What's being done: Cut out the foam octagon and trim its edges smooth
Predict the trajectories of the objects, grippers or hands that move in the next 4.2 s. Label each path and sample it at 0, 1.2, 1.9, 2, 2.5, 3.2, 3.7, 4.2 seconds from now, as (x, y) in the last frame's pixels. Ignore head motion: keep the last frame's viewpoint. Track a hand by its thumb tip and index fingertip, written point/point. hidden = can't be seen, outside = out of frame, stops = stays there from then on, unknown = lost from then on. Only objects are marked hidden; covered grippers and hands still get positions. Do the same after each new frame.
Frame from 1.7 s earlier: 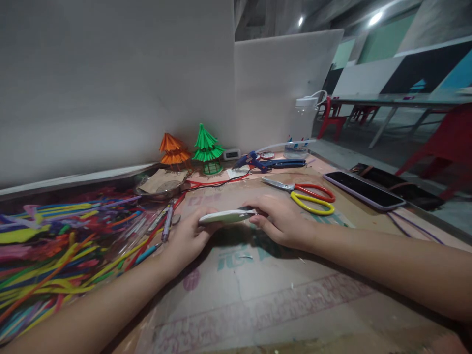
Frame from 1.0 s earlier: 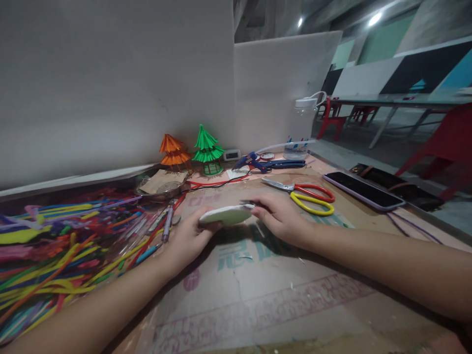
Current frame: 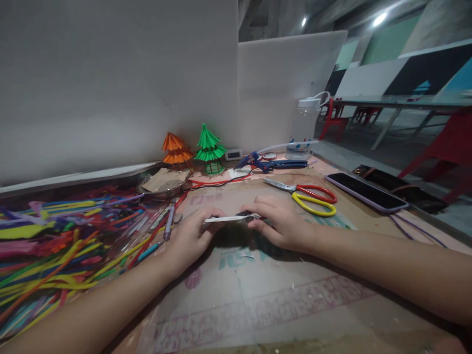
green and white foam octagon: (228, 218) (223, 206) (227, 212) (227, 214) (229, 215) (228, 215) (229, 221) (228, 225)
small dark thread snips: (247, 214) (258, 199) (254, 202) (253, 204) (252, 206) (255, 203) (247, 218) (250, 221)
left hand: (221, 222)/(224, 222) (218, 209)/(218, 202) (219, 221)/(222, 215) (219, 222)/(223, 216) (220, 225)/(225, 221) (219, 223)/(224, 219) (218, 224)/(227, 222) (219, 225)/(229, 222)
right hand: (249, 223)/(240, 214) (251, 204)/(246, 194) (255, 208)/(246, 199) (254, 210)/(246, 201) (254, 212)/(247, 206) (256, 209)/(247, 203) (251, 225)/(243, 218) (253, 223)/(244, 221)

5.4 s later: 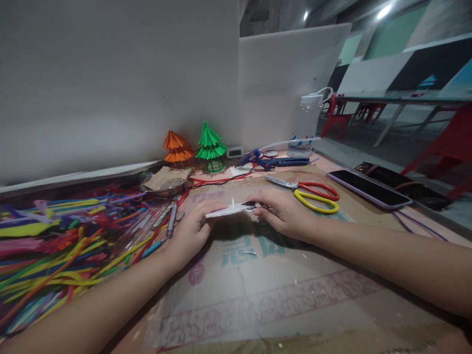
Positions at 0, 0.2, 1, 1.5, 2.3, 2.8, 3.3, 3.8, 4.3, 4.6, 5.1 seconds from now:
green and white foam octagon: (229, 210) (229, 211) (228, 208) (227, 210) (231, 218) (231, 221) (231, 221) (230, 214) (222, 201) (230, 210) (228, 206)
small dark thread snips: (253, 206) (252, 209) (256, 202) (251, 208) (250, 217) (246, 222) (247, 221) (259, 219) (260, 205) (261, 207) (257, 197)
left hand: (214, 216)/(225, 208) (215, 216)/(225, 210) (217, 213)/(224, 208) (212, 217)/(225, 208) (221, 220)/(231, 215) (221, 223)/(234, 217) (221, 224)/(234, 218) (220, 218)/(229, 213) (217, 202)/(218, 200) (226, 214)/(224, 215) (220, 215)/(222, 209)
right hand: (254, 209)/(246, 204) (254, 211)/(247, 207) (256, 207)/(246, 200) (253, 213)/(244, 206) (253, 222)/(241, 213) (251, 228)/(239, 214) (252, 227)/(239, 214) (258, 230)/(245, 214) (253, 213)/(246, 202) (255, 210)/(251, 211) (257, 202)/(249, 195)

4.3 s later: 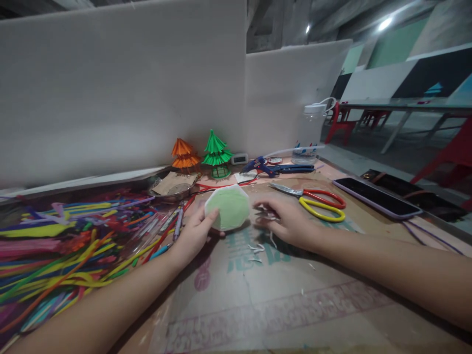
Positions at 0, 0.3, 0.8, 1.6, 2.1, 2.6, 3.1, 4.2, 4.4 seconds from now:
green and white foam octagon: (228, 207) (236, 216) (233, 212) (237, 216) (237, 221) stops
small dark thread snips: (265, 211) (266, 214) (262, 204) (259, 214) (252, 218) stops
left hand: (223, 208)/(223, 206) (232, 221)/(229, 221) (225, 221)/(227, 215) (224, 226)/(234, 221) (227, 230)/(237, 223) (228, 230)/(239, 226) (222, 227)/(236, 221) stops
right hand: (258, 219)/(251, 208) (260, 216)/(256, 217) (262, 209)/(254, 202) (262, 223)/(247, 201) (257, 223)/(246, 209) (257, 224)/(248, 216) (260, 224)/(248, 212) (258, 229)/(246, 218) (257, 228)/(247, 218)

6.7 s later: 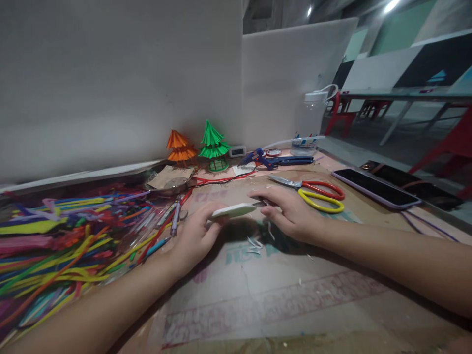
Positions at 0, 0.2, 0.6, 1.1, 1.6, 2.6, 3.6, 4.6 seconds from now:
small dark thread snips: (263, 202) (255, 206) (260, 202) (263, 204) (255, 206) (254, 207) (253, 211) (287, 191)
right hand: (259, 210)/(248, 198) (256, 214)/(246, 202) (258, 206)/(248, 197) (258, 208)/(252, 204) (256, 212)/(247, 203) (256, 210)/(246, 205) (254, 216)/(245, 209) (289, 197)/(277, 182)

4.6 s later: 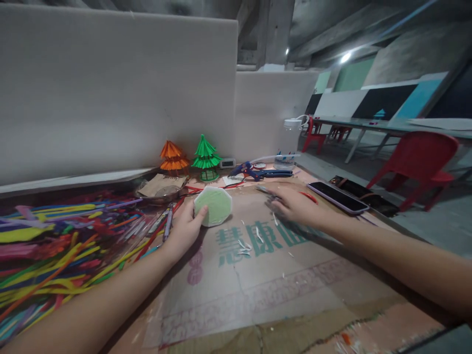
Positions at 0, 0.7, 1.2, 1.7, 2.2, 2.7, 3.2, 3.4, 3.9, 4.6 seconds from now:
small dark thread snips: (272, 199) (271, 197) (271, 197) (259, 198) (241, 198) (234, 206) (233, 209) stops
right hand: (273, 204)/(264, 191) (282, 203)/(282, 217) (275, 220)/(265, 215) unknown

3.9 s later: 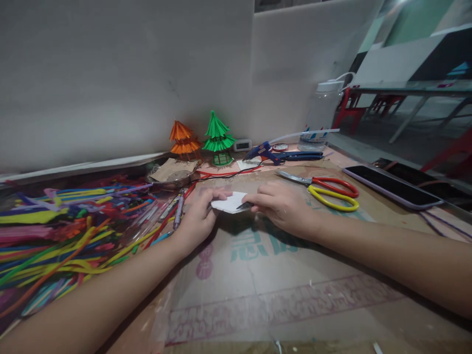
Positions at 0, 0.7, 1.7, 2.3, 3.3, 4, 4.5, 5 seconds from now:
small dark thread snips: (246, 206) (245, 205) (252, 198) (261, 183) (252, 188) (262, 176) (261, 192) (255, 195)
left hand: (220, 204)/(226, 201) (217, 208)/(233, 197) (219, 208)/(232, 195) (232, 207)/(230, 195) (229, 214)/(231, 206) (227, 209)/(228, 198) (222, 206)/(230, 196) (220, 207)/(229, 201)
right hand: (251, 207)/(244, 204) (250, 210)/(240, 201) (255, 200)/(244, 193) (257, 190)/(247, 183) (255, 194)/(245, 186) (261, 183)/(253, 176) (256, 196)/(248, 190) (256, 199)/(249, 195)

